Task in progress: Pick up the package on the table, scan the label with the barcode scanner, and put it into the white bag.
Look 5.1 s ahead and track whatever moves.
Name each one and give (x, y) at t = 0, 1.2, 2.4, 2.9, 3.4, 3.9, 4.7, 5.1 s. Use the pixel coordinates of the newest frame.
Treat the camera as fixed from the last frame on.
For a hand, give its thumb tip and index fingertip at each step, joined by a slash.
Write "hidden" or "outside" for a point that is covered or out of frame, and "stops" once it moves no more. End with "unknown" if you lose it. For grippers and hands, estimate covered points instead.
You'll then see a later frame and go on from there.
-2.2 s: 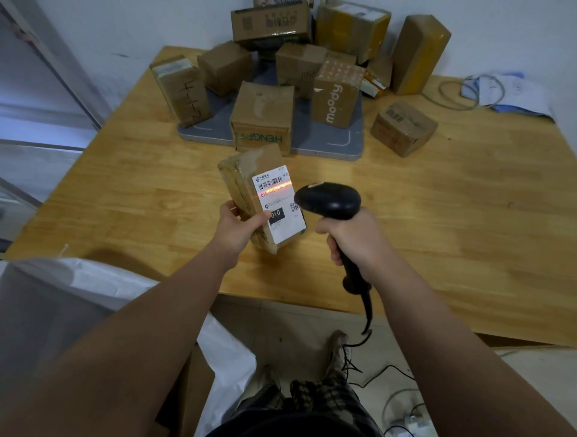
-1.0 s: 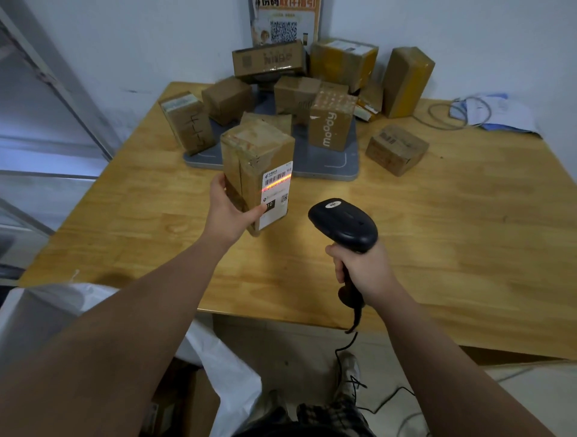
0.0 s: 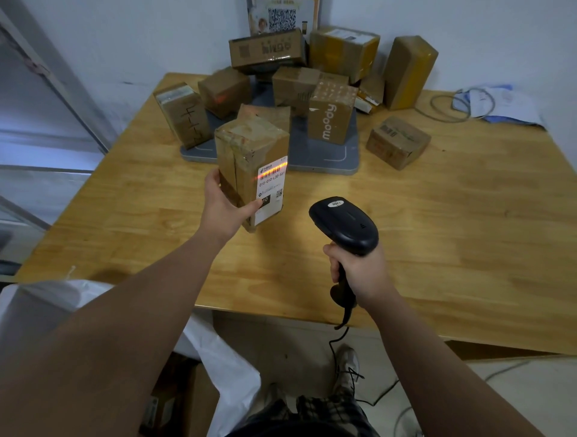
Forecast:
black barcode scanner: (346, 231) (328, 222) (332, 207) (297, 245) (225, 346) (181, 358) (213, 295) (334, 236)
tall taped cardboard box: (252, 171) (267, 194) (267, 201) (238, 248) (127, 421) (161, 388) outside hidden
left hand: (261, 201)/(224, 168) (272, 212)/(241, 187) (272, 218)/(240, 194) (250, 260)/(207, 246) (137, 414)/(116, 436) (183, 404)/(149, 394) (158, 337)/(137, 317) (260, 251)/(246, 224)
right hand: (326, 248)/(338, 270) (311, 241)/(317, 253) (317, 230)/(319, 235) (287, 273)/(297, 278) (228, 375)/(234, 373) (182, 378)/(175, 353) (213, 321)/(218, 326) (327, 258)/(335, 265)

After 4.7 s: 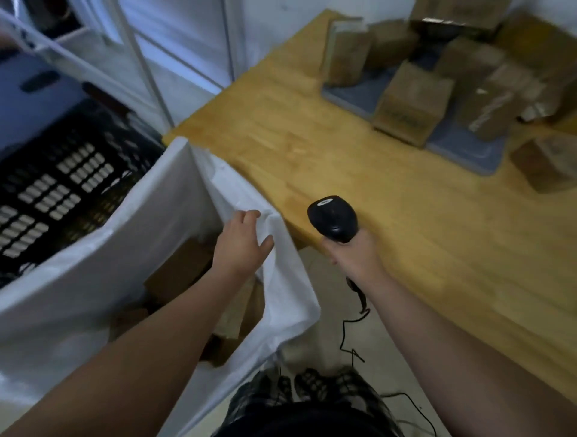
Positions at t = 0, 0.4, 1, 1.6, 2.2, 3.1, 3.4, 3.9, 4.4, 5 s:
black barcode scanner: (334, 220) (482, 215) (556, 117) (479, 128) (522, 159) (552, 193) (567, 194) (536, 187) (536, 179) (555, 172)
cardboard box with green lettering: (413, 104) (413, 104) (413, 104) (417, 99) (446, 133) (463, 178) (476, 178) (448, 163) stops
left hand: (271, 233)/(257, 210) (392, 200)/(386, 171) (457, 126)/(434, 105) (447, 112)/(406, 79) (456, 120)/(438, 136) (452, 206)/(436, 161) (464, 175)/(452, 175) (452, 162)/(420, 151) stops
right hand: (322, 241)/(329, 247) (459, 234)/(470, 243) (532, 134)/(546, 139) (461, 138)/(465, 145) (494, 157)/(492, 159) (514, 195)/(516, 191) (524, 199)/(532, 194) (510, 188)/(509, 204) (511, 190)/(511, 198) (534, 184)/(534, 190)

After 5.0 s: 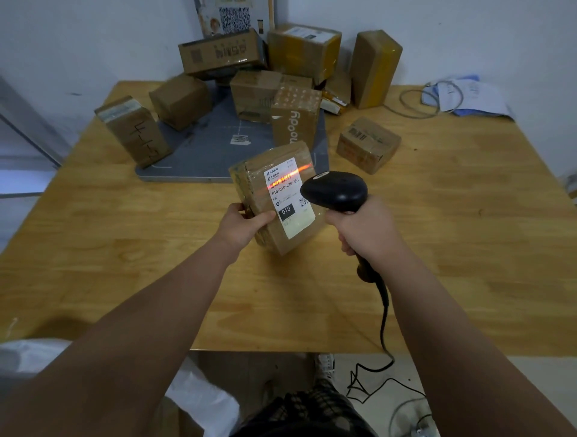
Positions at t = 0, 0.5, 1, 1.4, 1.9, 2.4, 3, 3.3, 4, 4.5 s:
black barcode scanner: (337, 196) (338, 202) (339, 232) (334, 230) (305, 272) (205, 405) (120, 385) (119, 376) (84, 343) (130, 336)
cardboard box with green lettering: (279, 197) (278, 195) (272, 193) (272, 196) (247, 251) outside outside outside (120, 382) (121, 407)
left hand: (274, 211)/(247, 205) (273, 209)/(248, 206) (264, 204)/(248, 209) (265, 207)/(245, 210) (239, 271)/(220, 276) outside outside outside (122, 372)/(111, 405) (107, 423)/(102, 421)
right hand: (327, 215)/(332, 217) (327, 222)/(331, 225) (324, 250)/(326, 246) (322, 247)/(323, 241) (294, 300)/(300, 297) outside (134, 401)/(93, 375) (139, 389)/(119, 394) (113, 365)/(87, 352) (144, 359)/(137, 331)

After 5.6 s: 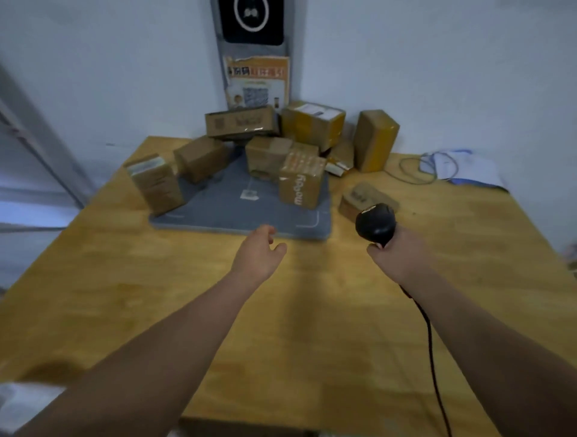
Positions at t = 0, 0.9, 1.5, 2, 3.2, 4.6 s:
black barcode scanner: (376, 226) (355, 157) (372, 188) (370, 209) (345, 230) (320, 193)
dotted moody cardboard box: (302, 178) (302, 191) (317, 201) (308, 213) (285, 238) (279, 246)
left hand: (284, 241)/(274, 229) (319, 184)/(307, 157) (335, 225)/(310, 186) (303, 213)/(276, 202) (292, 244)/(270, 235) (284, 253)/(261, 250)
right hand: (372, 247)/(383, 246) (347, 169)/(352, 168) (352, 175)/(344, 190) (337, 207)/(337, 206) (333, 254)/(334, 251) (317, 217)/(322, 219)

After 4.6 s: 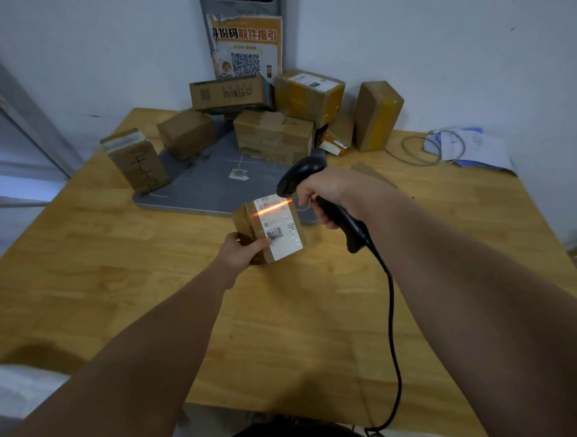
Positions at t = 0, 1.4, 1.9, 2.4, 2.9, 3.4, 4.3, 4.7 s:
black barcode scanner: (305, 178) (308, 241) (308, 205) (311, 185) (296, 199) (251, 288) outside outside
dotted moody cardboard box: (270, 229) (261, 227) (250, 214) (252, 213) (250, 223) (178, 326) outside outside
left hand: (270, 239)/(247, 233) (264, 234)/(253, 241) (259, 233)/(226, 214) (261, 231)/(229, 212) (261, 235)/(233, 228) (193, 323)/(176, 319) outside outside
right hand: (300, 204)/(306, 206) (298, 261)/(302, 271) (296, 227)/(300, 234) (302, 211)/(307, 213) (286, 224)/(292, 230) (236, 314)/(247, 330) outside outside

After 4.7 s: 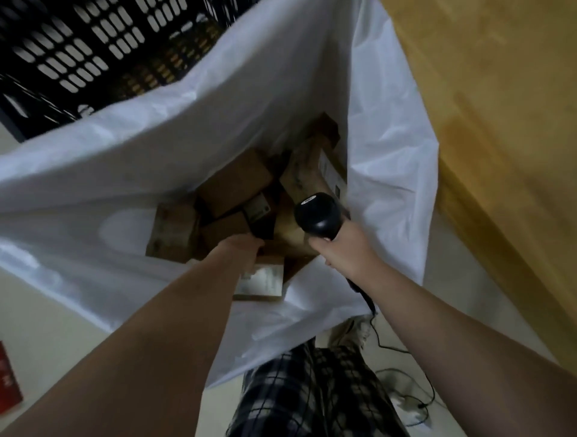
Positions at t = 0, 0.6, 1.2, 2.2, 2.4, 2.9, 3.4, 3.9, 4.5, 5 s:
black barcode scanner: (319, 216) (413, 200) outside outside outside outside outside outside outside outside
dotted moody cardboard box: (258, 278) (269, 284) hidden hidden hidden hidden hidden hidden hidden hidden
left hand: (254, 272)/(262, 244) (331, 197)/(333, 184) outside outside outside outside outside outside outside outside
right hand: (308, 240)/(312, 231) (391, 224)/(403, 231) outside outside outside outside outside outside outside outside

